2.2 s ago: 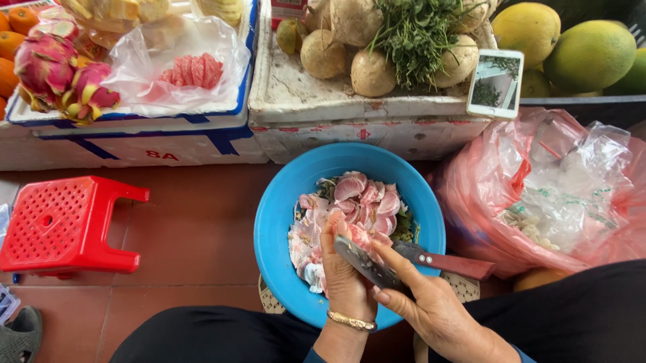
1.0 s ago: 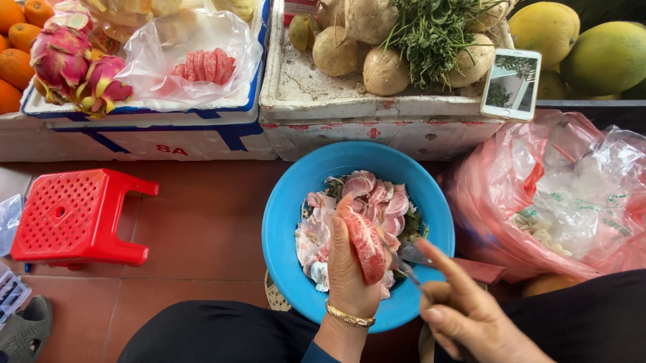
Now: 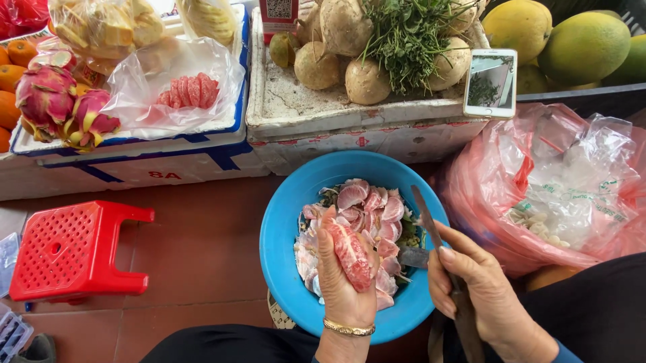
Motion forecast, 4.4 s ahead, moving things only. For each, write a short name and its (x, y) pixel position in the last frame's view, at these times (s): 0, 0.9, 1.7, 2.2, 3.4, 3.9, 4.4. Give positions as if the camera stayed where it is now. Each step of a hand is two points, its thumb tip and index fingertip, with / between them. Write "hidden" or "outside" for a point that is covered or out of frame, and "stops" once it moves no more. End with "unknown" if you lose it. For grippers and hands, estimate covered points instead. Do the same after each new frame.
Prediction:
large peeled pomelo segment: (349, 254) (386, 261) (403, 262) (406, 264) (380, 257) (383, 254) (399, 269)
knife with brown wooden handle: (452, 277) (456, 299) (424, 297) (421, 301) (428, 311) (425, 309) (448, 298)
left hand: (320, 231)/(332, 210) (365, 225)/(383, 214) (391, 235)/(406, 231) (394, 241)/(410, 236) (357, 236)/(374, 212) (358, 237)/(371, 210) (381, 241)/(390, 214)
right hand: (445, 254)/(430, 221) (448, 321)/(420, 255) (418, 326)/(394, 257) (424, 326)/(398, 275) (415, 328)/(416, 253) (411, 323)/(408, 257) (437, 290)/(410, 260)

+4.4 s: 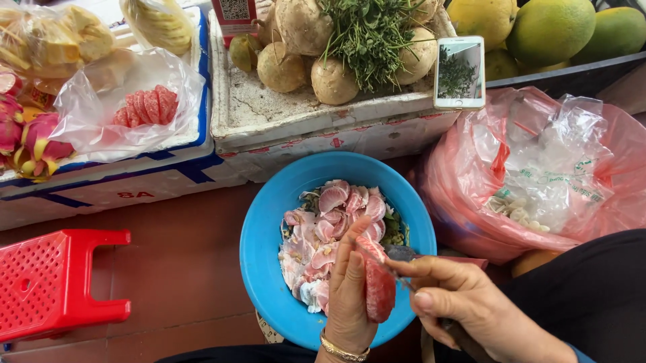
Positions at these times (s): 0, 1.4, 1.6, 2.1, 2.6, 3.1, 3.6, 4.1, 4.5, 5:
large peeled pomelo segment: (376, 278) (362, 291) (361, 295) (361, 300) (334, 273) (269, 188) (146, 73) (127, 102) hidden hidden
knife with brown wooden handle: (429, 302) (380, 319) (380, 319) (380, 319) hidden hidden hidden hidden hidden hidden
left hand: (355, 253)/(365, 220) (346, 265)/(365, 250) (352, 270)/(369, 251) (352, 269)/(366, 258) (304, 241)/(312, 230) (204, 168)/(229, 151) (66, 112)/(73, 107) (88, 134)/(77, 125) (96, 142)/(58, 120) (66, 178)/(6, 168)
right hand: (415, 298)/(388, 268) (369, 269)/(381, 270) (383, 255)/(359, 224) (371, 275)/(369, 271) (379, 272)/(372, 261) (286, 191)/(277, 163) (139, 65)/(148, 60) (106, 97)/(112, 87) (111, 111)/(129, 98) (181, 82)/(185, 74)

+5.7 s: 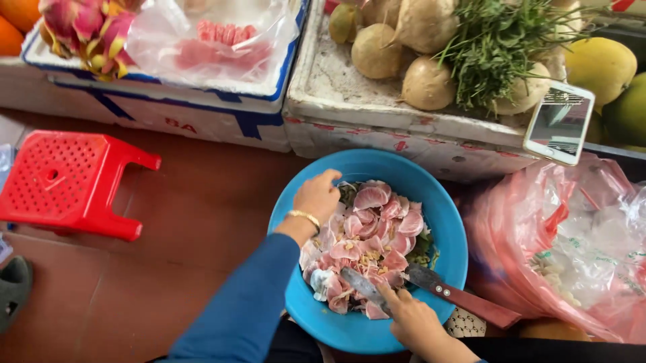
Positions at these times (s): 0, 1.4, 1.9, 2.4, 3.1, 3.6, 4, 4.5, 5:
knife with brown wooden handle: (382, 302) (387, 305) (424, 274) (429, 300) (476, 272) (460, 271) (437, 323) (427, 295) (424, 297)
pink pomelo segment with membrane: hidden hidden hidden hidden hidden (389, 222) (377, 243) (392, 237) (393, 238)
left hand: (331, 189)/(342, 179) (371, 206)/(370, 196) (350, 209)/(343, 207) (334, 239)/(330, 241) (400, 213)/(396, 197) (394, 218)/(384, 211) (370, 231)/(365, 227) (375, 219)/(388, 233) (369, 218)/(384, 235)
right hand: (401, 310)/(377, 279) (401, 323)/(382, 300) (418, 290)/(404, 258) (416, 288)/(416, 253) (466, 262)/(477, 232) (466, 241)/(457, 225) (416, 289)/(393, 250) (415, 292)/(404, 253) (414, 292)/(402, 253)

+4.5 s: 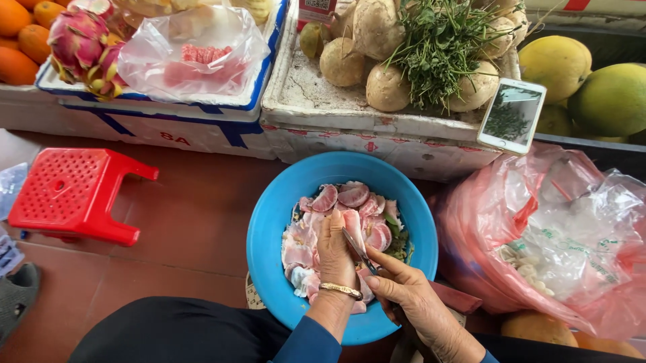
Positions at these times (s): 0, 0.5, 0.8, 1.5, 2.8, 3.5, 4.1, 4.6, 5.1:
knife with brown wooden handle: (382, 283) (379, 285) (381, 283) (380, 277) (383, 258) (405, 259) (410, 259) (370, 266) (351, 278)
pink pomelo segment with membrane: (352, 230) (350, 230) (352, 232) (358, 231) (358, 241) (359, 245) (340, 262) (311, 227) (307, 225)
left hand: (335, 213)/(349, 227) (327, 212)/(342, 228) (330, 215)/(340, 236) (355, 213)/(355, 234) (367, 215)/(351, 243) (357, 216)/(367, 212) (344, 230)/(351, 261) (275, 207)/(312, 217) (281, 208)/(312, 216)
right hand: (368, 279)/(364, 245) (367, 280)/(361, 245) (369, 278)/(366, 252) (369, 284)/(382, 227) (372, 275)/(387, 214) (403, 251)/(388, 230) (406, 227)/(404, 260) (375, 257)/(352, 245) (343, 274)/(335, 234)

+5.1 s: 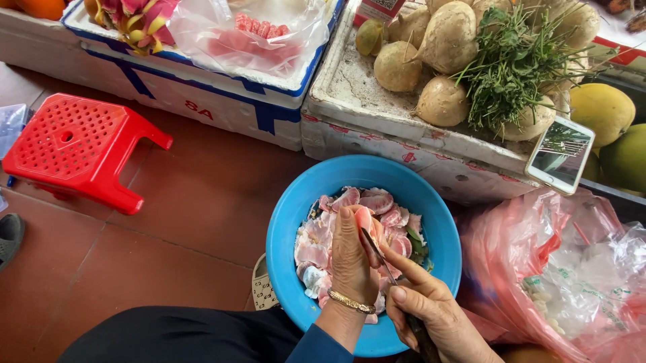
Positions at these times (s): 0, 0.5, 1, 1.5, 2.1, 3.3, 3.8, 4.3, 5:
knife with brown wooden handle: (400, 294) (398, 292) (390, 287) (408, 276) (398, 292) (397, 317) stops
pink pomelo segment with membrane: (367, 232) (368, 232) (366, 233) (372, 233) (376, 226) (399, 248) (394, 247) (364, 241) (364, 237)
left hand: (344, 209)/(370, 223) (347, 205)/(372, 216) (346, 211)/(370, 222) (346, 210)/(367, 237) (384, 234)/(375, 205) (406, 259)/(405, 218) (406, 243)/(409, 242) (347, 218)/(367, 221) (359, 214)/(366, 210)
right hand: (396, 289)/(383, 244) (392, 300)/(378, 250) (377, 300)/(379, 257) (415, 276)/(402, 260) (392, 278)/(403, 261) (412, 257)/(415, 250) (405, 252)/(407, 256) (411, 246)/(401, 240) (377, 273)/(389, 273)

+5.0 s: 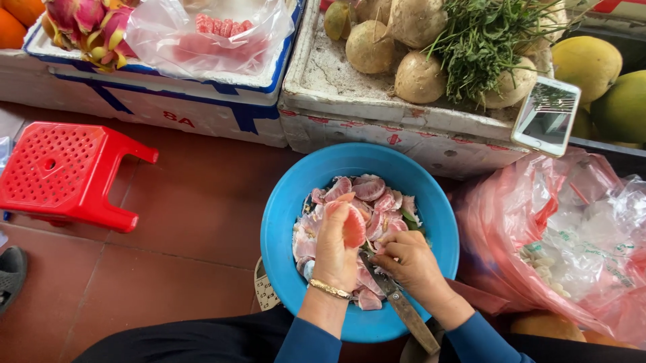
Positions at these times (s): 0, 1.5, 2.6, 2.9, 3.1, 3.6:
pink pomelo segment with membrane: (351, 226) (377, 213) (380, 213) (381, 215) (381, 216) (374, 214)
left hand: (343, 204)/(352, 199) (375, 214)/(372, 197) (391, 218)/(385, 201) (396, 223)/(389, 200) (385, 214)/(388, 201) (367, 207)/(375, 200)
right hand: (371, 259)/(384, 257) (404, 204)/(401, 208) (400, 213)/(393, 211) (391, 222)/(390, 220) (390, 222)/(389, 224) (387, 214)/(392, 224)

